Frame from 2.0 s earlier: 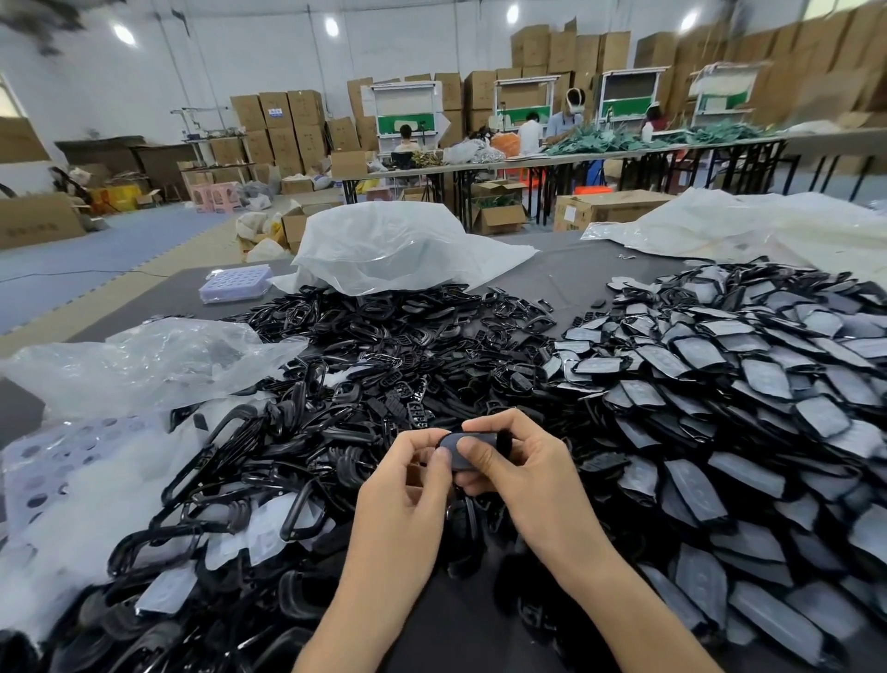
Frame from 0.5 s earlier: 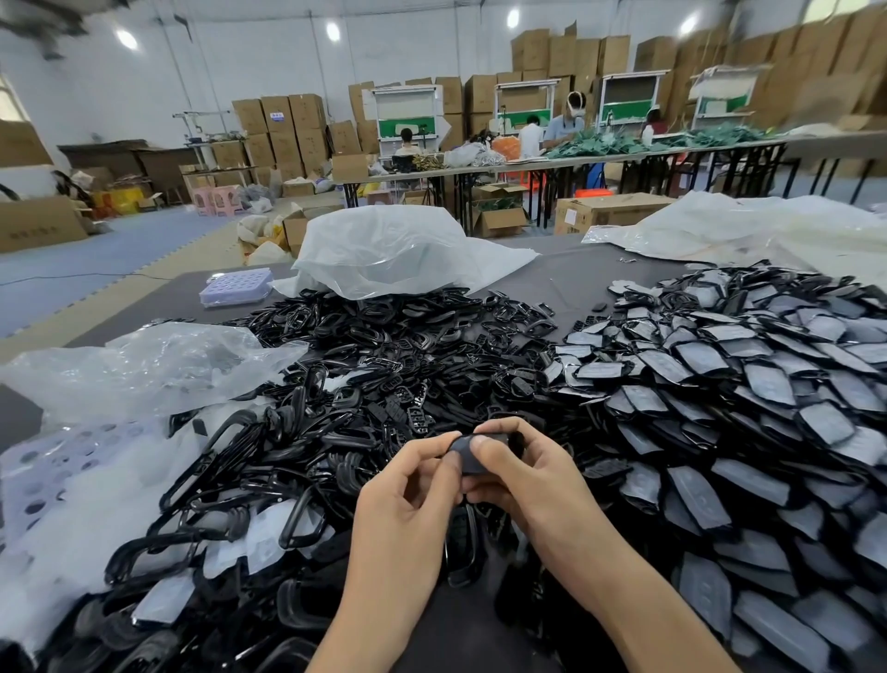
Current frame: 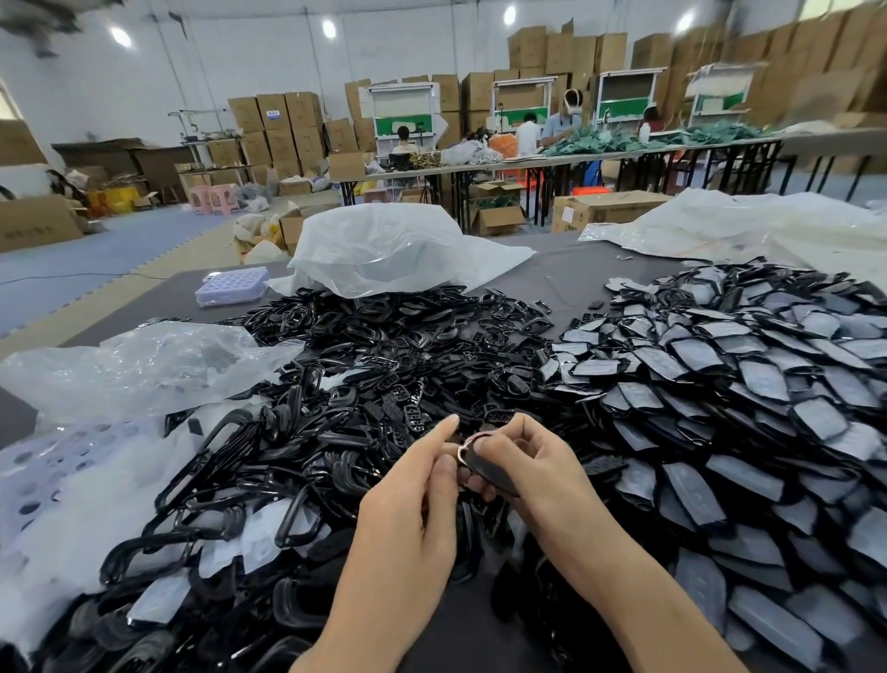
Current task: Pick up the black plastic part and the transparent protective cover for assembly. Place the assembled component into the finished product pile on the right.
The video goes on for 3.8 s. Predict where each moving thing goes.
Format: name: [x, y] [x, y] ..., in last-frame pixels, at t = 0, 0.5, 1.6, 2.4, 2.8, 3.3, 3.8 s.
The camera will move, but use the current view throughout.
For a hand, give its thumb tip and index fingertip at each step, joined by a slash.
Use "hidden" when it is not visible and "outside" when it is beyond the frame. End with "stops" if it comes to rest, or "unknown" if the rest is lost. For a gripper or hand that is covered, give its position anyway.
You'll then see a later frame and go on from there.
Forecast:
black key fob shell with translucent cover: [491, 466] [514, 449] [457, 459] hidden hidden hidden hidden
left hand: [449, 456]/[475, 422] [494, 508]/[530, 470] [428, 449]/[436, 464] [464, 518]/[452, 496] [430, 451]/[438, 432] [435, 449]/[431, 406] [438, 446]/[450, 440]
right hand: [471, 444]/[488, 451] [494, 422]/[533, 440] [459, 452]/[441, 436] [509, 423]/[500, 383] [448, 482]/[434, 463] [447, 469]/[452, 450] [457, 462]/[466, 407]

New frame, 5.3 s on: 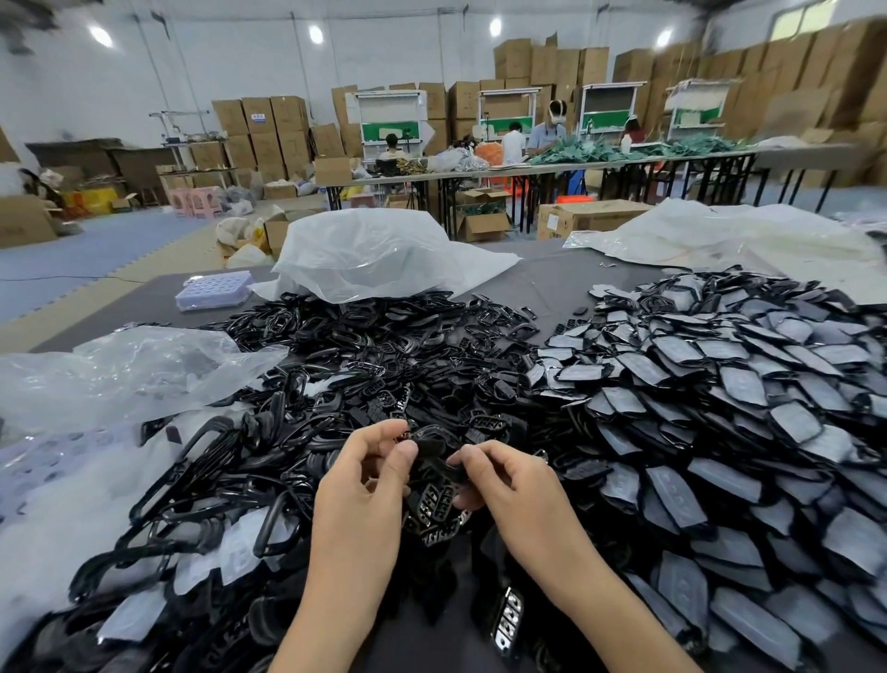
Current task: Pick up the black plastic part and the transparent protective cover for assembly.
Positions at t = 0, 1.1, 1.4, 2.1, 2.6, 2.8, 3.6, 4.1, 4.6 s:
black plastic key fob shell: [431, 458] [434, 457] [458, 450] [474, 441] [466, 441] [464, 443] [463, 449] [488, 423] [492, 426]
translucent protective cover: hidden hidden hidden hidden [314, 456] [424, 470] [450, 490] [433, 468] [428, 458]
left hand: [408, 444]/[412, 434] [424, 453]/[424, 437] [429, 459]/[436, 434] [277, 548]/[280, 526] [299, 427]/[308, 479] [410, 440]/[416, 496] [459, 488]/[465, 491] [437, 469]/[445, 490] [420, 482]/[445, 442]
right hand: [462, 443]/[442, 454] [462, 447]/[448, 432] [463, 449]/[464, 439] [479, 435]/[483, 427] [475, 441]/[476, 432] [471, 443]/[470, 433] [468, 452]/[464, 438] [492, 426]/[494, 416] [495, 428]/[498, 419]

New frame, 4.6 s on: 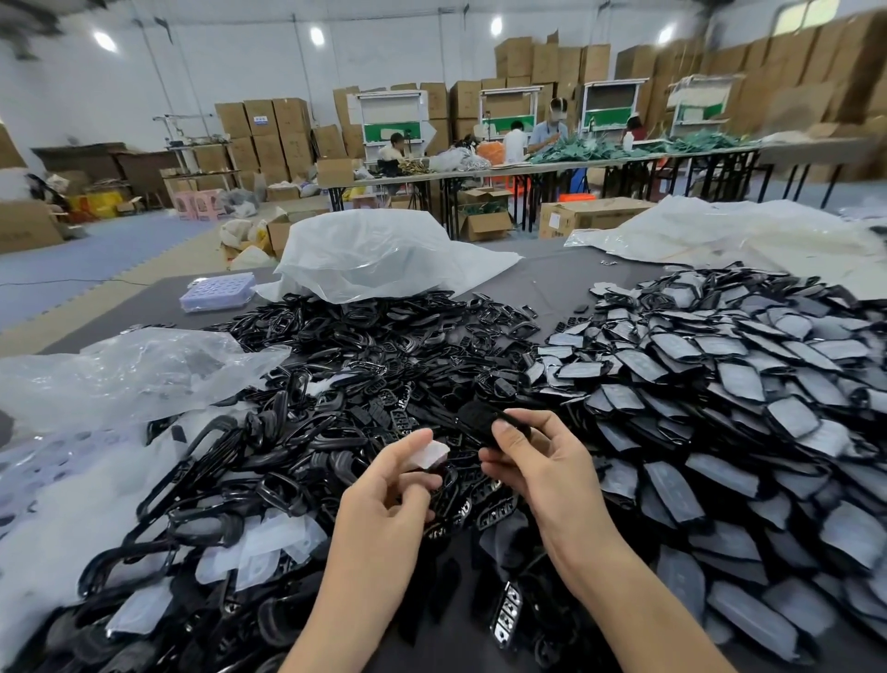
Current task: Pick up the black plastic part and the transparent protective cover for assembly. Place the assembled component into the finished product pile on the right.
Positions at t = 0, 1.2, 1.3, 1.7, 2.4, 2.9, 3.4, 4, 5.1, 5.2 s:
black plastic key fob shell: [491, 423] [455, 461] [454, 460] [449, 456] [464, 468] [465, 478] [498, 466] [456, 467] hidden hidden
translucent protective cover: [427, 455] [437, 465] [433, 463] [442, 458] [459, 469] [463, 479] [498, 466] [453, 467] hidden hidden
left hand: [419, 478]/[443, 439] [419, 455]/[420, 450] [414, 455]/[411, 450] [427, 462]/[431, 453] [439, 471]/[458, 457] [440, 476]/[468, 429] [497, 528]/[536, 503] [430, 459]/[432, 474] [351, 465]/[366, 423] [342, 444]/[363, 398]
right hand: [494, 426]/[496, 416] [440, 462]/[444, 447] [448, 455]/[440, 445] [453, 448]/[450, 438] [449, 459]/[448, 453] [442, 466]/[447, 466] [482, 441]/[515, 460] [449, 462]/[442, 451] [439, 445]/[433, 400] [426, 469]/[422, 426]

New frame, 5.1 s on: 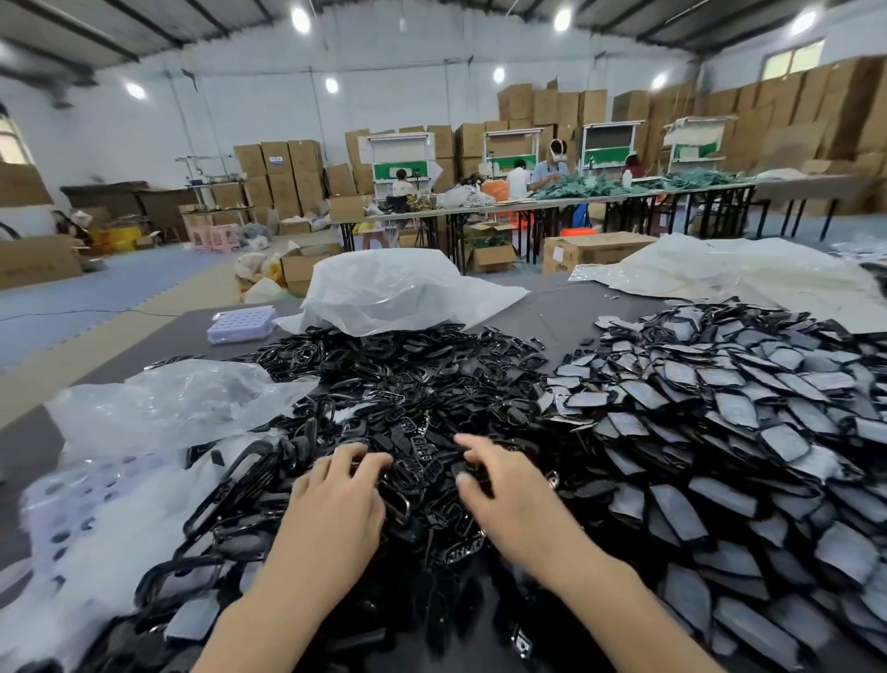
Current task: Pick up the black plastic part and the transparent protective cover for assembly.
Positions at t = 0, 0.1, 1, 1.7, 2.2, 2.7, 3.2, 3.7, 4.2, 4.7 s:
black plastic key fob shell: hidden hidden [463, 445] [511, 442] [507, 443] [502, 446] [465, 469] [460, 477] [497, 449] [522, 428]
left hand: [379, 487]/[392, 448] [369, 467]/[388, 425] [458, 443]/[464, 440] [439, 468]/[467, 440] [452, 420]/[452, 437] [425, 465]/[438, 437] [447, 471]/[460, 472] [450, 474]/[454, 457] [424, 456]/[431, 439] [488, 522]/[491, 508]
right hand: [459, 469]/[452, 427] [447, 492]/[441, 452] [481, 450]/[467, 443] [526, 432]/[516, 417] [525, 433]/[515, 418] [522, 441]/[511, 427] [472, 468]/[457, 456] [469, 468]/[455, 460] [498, 452]/[503, 444] [524, 431]/[532, 423]

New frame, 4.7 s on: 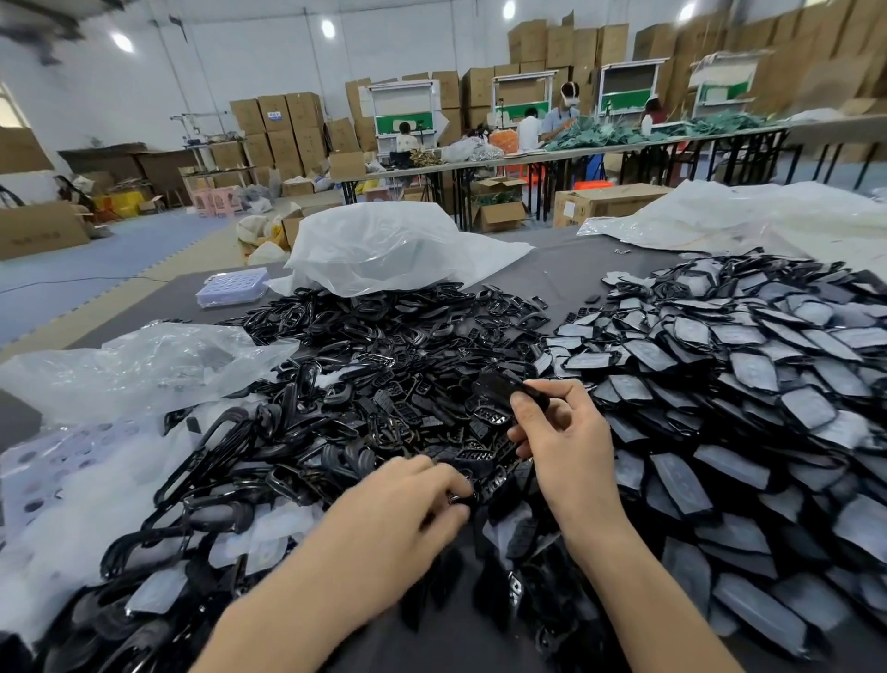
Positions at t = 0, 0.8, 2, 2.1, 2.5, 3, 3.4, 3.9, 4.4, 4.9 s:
black plastic key fob shell: [511, 393] [491, 396] [432, 444] [432, 448] [458, 425] [469, 427] [444, 448] [437, 449] [441, 451] [458, 453]
translucent protective cover: hidden [465, 473] [426, 477] [411, 427] [396, 452] [453, 468] [430, 458] [432, 450] [435, 452] [454, 453]
translucent protective cover: hidden [466, 476] [419, 478] [418, 476] [435, 511] stops
left hand: [470, 495]/[475, 479] [452, 460]/[471, 463] [403, 440]/[418, 461] [388, 432]/[404, 454] [396, 447]/[390, 427] [436, 461]/[442, 451] [409, 451]/[418, 440] [403, 453]/[415, 432] [416, 456]/[418, 441] [413, 459]/[439, 433]
right hand: [514, 396]/[523, 387] [490, 401]/[501, 395] [440, 448]/[440, 434] [438, 452]/[440, 438] [460, 429]/[460, 416] [472, 431]/[474, 421] [436, 450]/[442, 439] [439, 446]/[439, 435] [440, 449]/[439, 436] [430, 451]/[438, 433]

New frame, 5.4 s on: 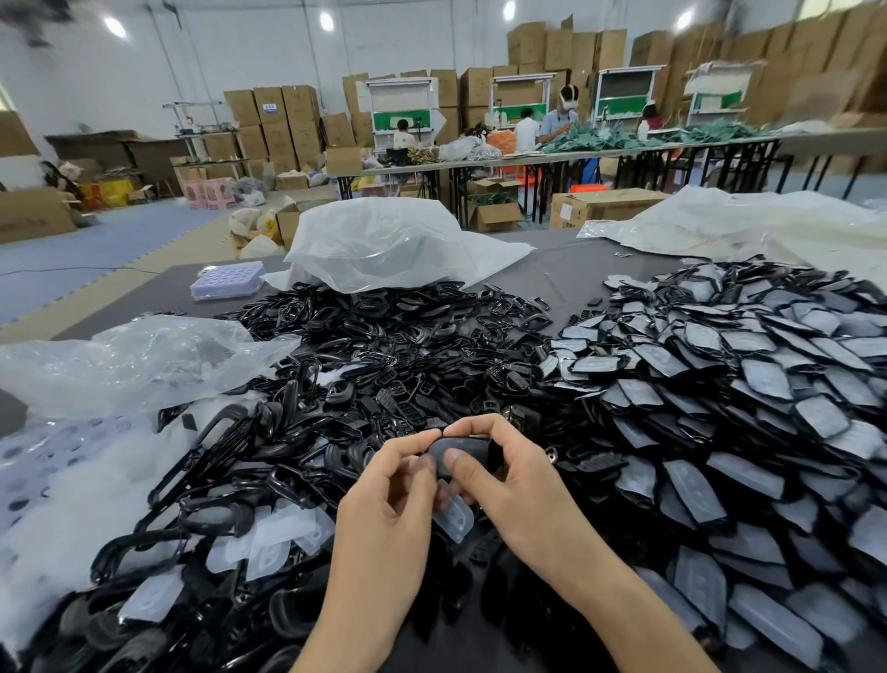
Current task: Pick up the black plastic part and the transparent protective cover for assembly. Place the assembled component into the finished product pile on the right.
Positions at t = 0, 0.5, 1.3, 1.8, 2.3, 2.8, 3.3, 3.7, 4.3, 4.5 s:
black plastic key fob shell: [462, 455] [452, 448] [473, 471] [471, 466] [475, 475] [485, 458] [495, 464] [453, 462] [714, 305] hidden
translucent protective cover: [459, 455] [449, 449] [471, 472] [468, 468] [473, 478] [485, 460] [494, 464] [450, 462] [714, 305] hidden
left hand: [431, 461]/[451, 443] [426, 456]/[439, 441] [438, 468]/[465, 439] [440, 464]/[454, 450] [446, 469]/[465, 454] [490, 518]/[521, 493] [440, 471]/[459, 450] [424, 456]/[436, 458] [473, 491]/[484, 460] [534, 568]/[524, 508]
right hand: [444, 451]/[443, 437] [463, 436]/[446, 429] [447, 456]/[453, 453] [447, 457]/[435, 447] [447, 457]/[445, 453] [475, 442]/[470, 439] [469, 440]/[481, 445] [445, 453]/[427, 436] [709, 303]/[748, 282] [683, 326]/[731, 295]

